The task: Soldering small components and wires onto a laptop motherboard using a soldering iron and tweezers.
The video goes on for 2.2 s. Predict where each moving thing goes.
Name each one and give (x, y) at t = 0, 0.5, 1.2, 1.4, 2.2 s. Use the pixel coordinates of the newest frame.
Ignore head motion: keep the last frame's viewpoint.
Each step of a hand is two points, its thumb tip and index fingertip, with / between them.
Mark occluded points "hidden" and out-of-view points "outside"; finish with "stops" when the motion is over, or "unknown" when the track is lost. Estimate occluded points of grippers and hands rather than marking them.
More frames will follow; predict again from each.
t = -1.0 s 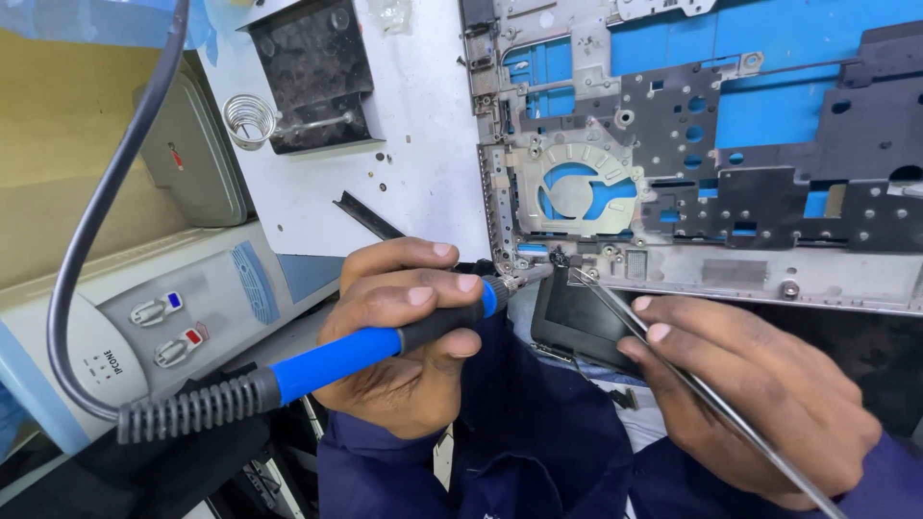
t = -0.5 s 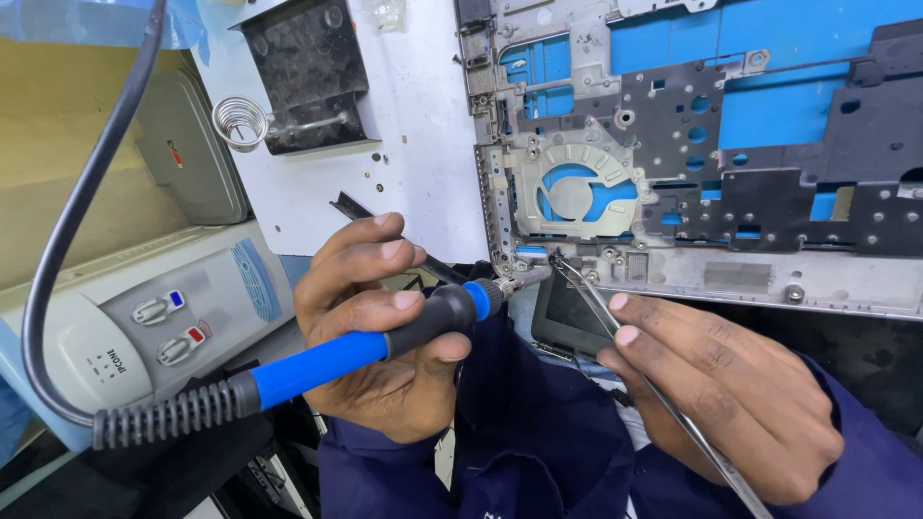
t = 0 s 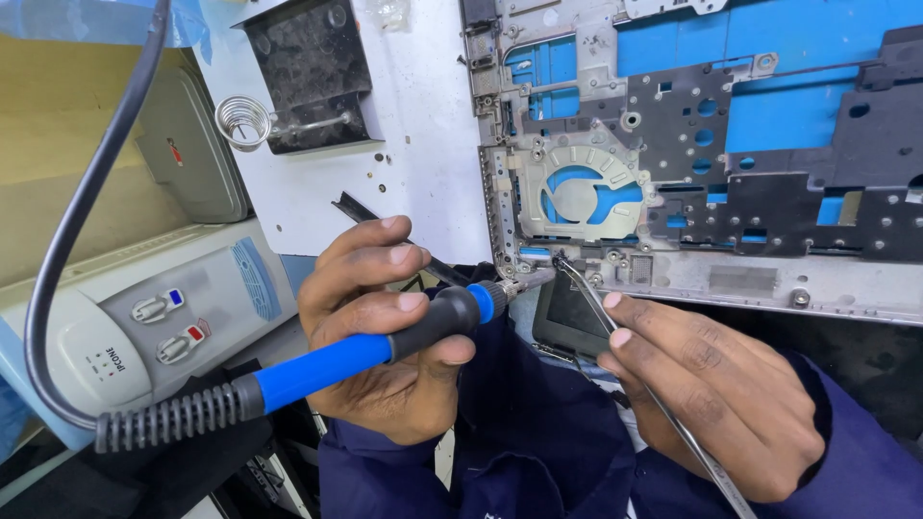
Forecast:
right hand: (602, 353)/(612, 330) (598, 349)/(611, 334) (601, 343)/(611, 336) (606, 356)/(610, 336) (618, 368)/(607, 337)

